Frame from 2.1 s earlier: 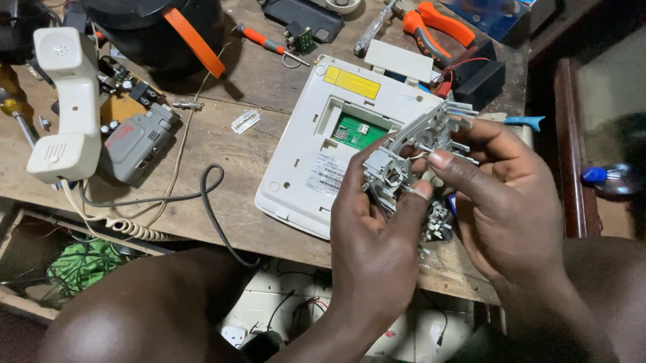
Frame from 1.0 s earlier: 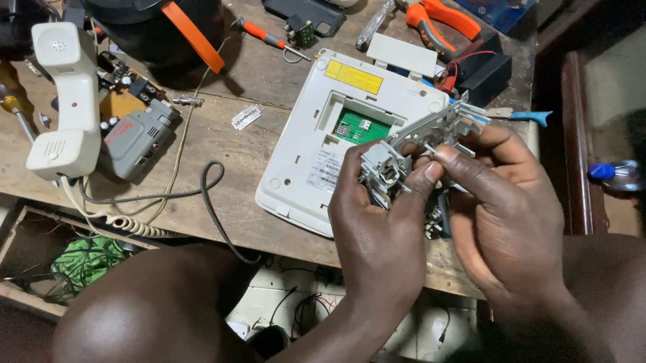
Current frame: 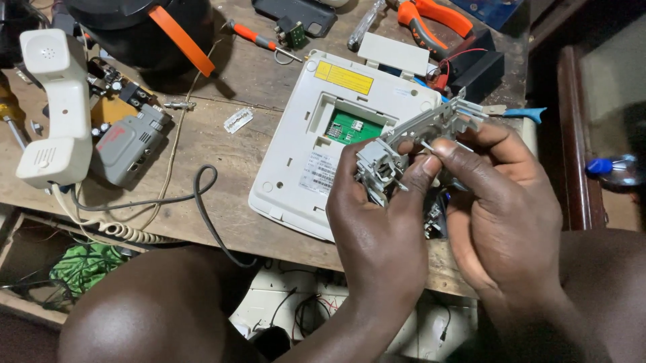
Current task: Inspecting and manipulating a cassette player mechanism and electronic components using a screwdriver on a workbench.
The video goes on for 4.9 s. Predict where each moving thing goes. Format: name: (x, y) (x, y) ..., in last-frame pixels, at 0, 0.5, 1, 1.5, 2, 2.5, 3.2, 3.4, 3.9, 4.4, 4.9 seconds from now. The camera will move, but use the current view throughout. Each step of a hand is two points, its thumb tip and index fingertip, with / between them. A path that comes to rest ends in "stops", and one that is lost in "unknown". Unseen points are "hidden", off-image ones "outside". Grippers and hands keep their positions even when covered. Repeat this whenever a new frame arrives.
grey metal cassette mechanism: (414, 151) (413, 157) (292, 105) (228, 94) (202, 87) (217, 91) (247, 102) (252, 103) (264, 101) (413, 243) (413, 241)
white telephone base: (332, 146) (332, 146) (332, 146) (352, 164) (284, 149) (258, 143) stops
black-handled screwdriver: (439, 212) (439, 212) (439, 212) (439, 212) (439, 212) (426, 194) (492, 178) (530, 166) (567, 137) (527, 123) (505, 126)
blue and white battery pack: (454, 207) (454, 207) (479, 224) (472, 221) (467, 219) (467, 219) (467, 219) (467, 219) (479, 191) (473, 147) (457, 145)
left hand: (432, 170)/(409, 150) (427, 162)/(402, 138) (298, 107)/(262, 87) (215, 93)/(175, 81) (184, 88)/(130, 92) (206, 88)/(176, 66) (242, 102)/(205, 74) (249, 105)/(212, 79) (258, 102)/(226, 75) (407, 242)/(406, 210) (406, 237)/(399, 194)
right hand: (447, 153)/(456, 131) (477, 138)/(475, 94) (453, 196)/(470, 204) (396, 217)/(427, 172) (326, 230)/(347, 162) (429, 213)/(453, 209) (497, 189)/(478, 159) (487, 185)/(492, 178) (507, 143)/(506, 144) (475, 126)/(471, 120) (452, 130)/(441, 100)

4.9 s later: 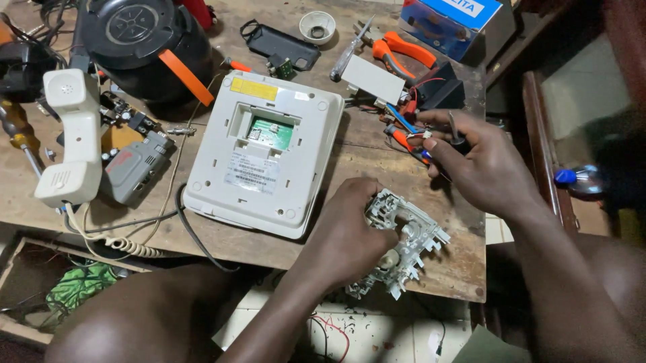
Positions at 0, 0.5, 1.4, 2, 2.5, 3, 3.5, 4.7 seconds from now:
grey metal cassette mechanism: (396, 242) (397, 231) (368, 176) (372, 179) (359, 153) (365, 149) (362, 150) (375, 184)
black-handled screwdriver: (458, 139) (477, 149) (452, 155) (421, 168) (369, 154) (374, 151) (395, 175) (428, 137)
left hand: (389, 238)/(383, 201) (385, 236)/(382, 206) (335, 166)/(342, 140) (361, 172)/(366, 147) (356, 173)/(354, 135) (359, 183)/(361, 128) (357, 188)/(362, 133) (362, 162)/(356, 140)
right hand: (425, 144)/(415, 119) (447, 163)/(453, 112) (442, 172)/(460, 149) (406, 180)/(418, 159) (397, 189)/(380, 155) (406, 189)/(383, 153) (418, 181)/(391, 158) (437, 155)/(425, 138)

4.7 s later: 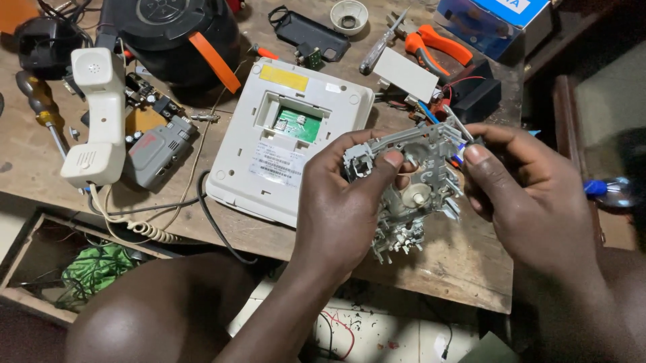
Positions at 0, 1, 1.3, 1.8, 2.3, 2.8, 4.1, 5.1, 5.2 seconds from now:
grey metal cassette mechanism: (406, 185) (360, 159) (360, 162) (396, 182) (415, 184) (434, 184) (447, 142) (438, 126) (438, 126)
black-handled screwdriver: (467, 138) (424, 195) (424, 196) (458, 207) stops
left hand: (396, 160)/(388, 137) (348, 140)/(336, 119) (344, 138)/(335, 118) (377, 154)/(366, 131) (388, 152)/(396, 134) (397, 154)/(405, 134) (387, 147)/(393, 113) (391, 160)/(395, 109) (391, 160)/(394, 111)
right hand: (474, 157)/(460, 138) (419, 207)/(419, 190) (431, 183)/(428, 170) (453, 171)/(427, 149) (460, 176)/(441, 151) (451, 195)/(450, 148) (446, 197)/(438, 164) (412, 191)/(428, 147) (414, 191)/(427, 150)

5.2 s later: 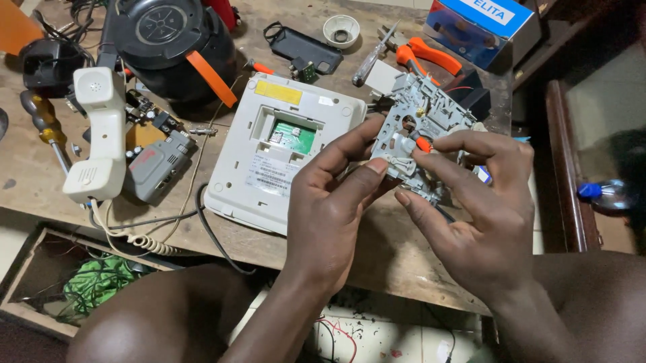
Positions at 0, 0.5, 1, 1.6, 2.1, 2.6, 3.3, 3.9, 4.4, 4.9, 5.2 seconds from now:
grey metal cassette mechanism: (425, 136) (427, 134) (425, 135) (424, 136) (423, 137) (425, 137) (433, 137) (428, 139) (428, 139) (424, 136) (407, 124)
left hand: (380, 170)/(382, 122) (377, 168)/(382, 120) (381, 169)/(385, 122) (382, 171)/(384, 121) (380, 167)/(386, 123) (382, 172)/(389, 134) (396, 181)/(403, 141) (384, 172)/(394, 134) (385, 173)/(394, 134) (372, 167)/(382, 128) (349, 156)/(354, 119)
right hand: (405, 199)/(416, 160) (402, 195)/(413, 168) (406, 201)/(422, 161) (408, 200)/(420, 162) (407, 197)/(423, 165) (412, 197)/(427, 162) (416, 196)/(413, 166) (407, 194)/(430, 163) (406, 191)/(429, 165) (403, 207)/(439, 147) (408, 192)/(448, 139)

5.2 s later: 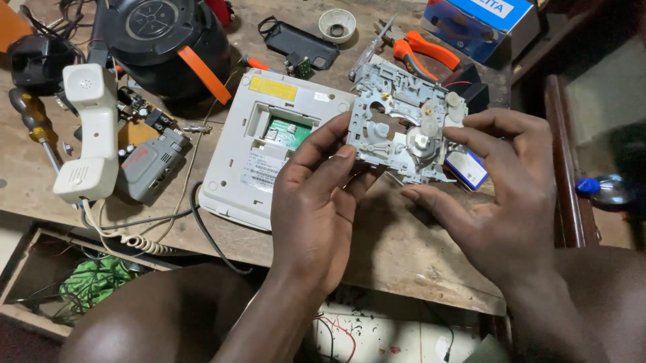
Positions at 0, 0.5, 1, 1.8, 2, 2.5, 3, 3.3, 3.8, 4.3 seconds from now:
grey metal cassette mechanism: (406, 121) (407, 120) (408, 122) (410, 122) (411, 124) (428, 161) (429, 164) (444, 160) (444, 158) (452, 152)
left hand: (346, 155)/(351, 116) (349, 157)/(353, 118) (348, 157)/(354, 118) (349, 157)/(356, 118) (352, 157)/(362, 120) (381, 179)/(396, 146) (393, 188)/(410, 151) (415, 194)/(433, 159) (418, 196)/(432, 156) (430, 201)/(443, 163)
right hand: (407, 190)/(447, 136) (403, 191)/(434, 144) (407, 196)/(440, 130) (406, 198)/(444, 130) (409, 203)/(451, 130) (419, 186)/(444, 139) (437, 171)/(454, 147) (459, 160)/(467, 151) (460, 157)/(467, 157) (474, 158)/(479, 152)

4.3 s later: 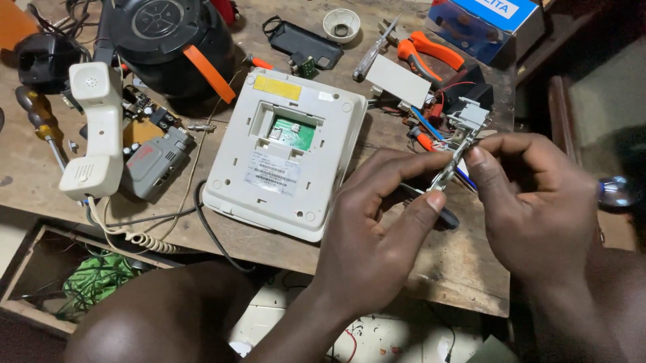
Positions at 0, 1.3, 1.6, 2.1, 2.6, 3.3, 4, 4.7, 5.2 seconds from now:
grey metal cassette mechanism: (457, 151) (413, 241) (405, 237) (402, 232) (402, 232) (399, 230) (398, 234) stops
left hand: (435, 200)/(449, 162) (107, 113)/(81, 111) (131, 145)/(98, 141) (55, 135)/(40, 137) (80, 161)/(59, 163) (71, 144)/(53, 144) (155, 148)/(166, 148) (142, 154)/(146, 150) (182, 169)/(154, 133)
right hand: (479, 158)/(483, 151) (428, 222)/(426, 201) (423, 219)/(428, 197) (423, 215)/(430, 195) (427, 216)/(434, 203) (429, 212)/(432, 199) (426, 215)/(429, 207) (431, 217)/(429, 204) (428, 218)/(431, 210)

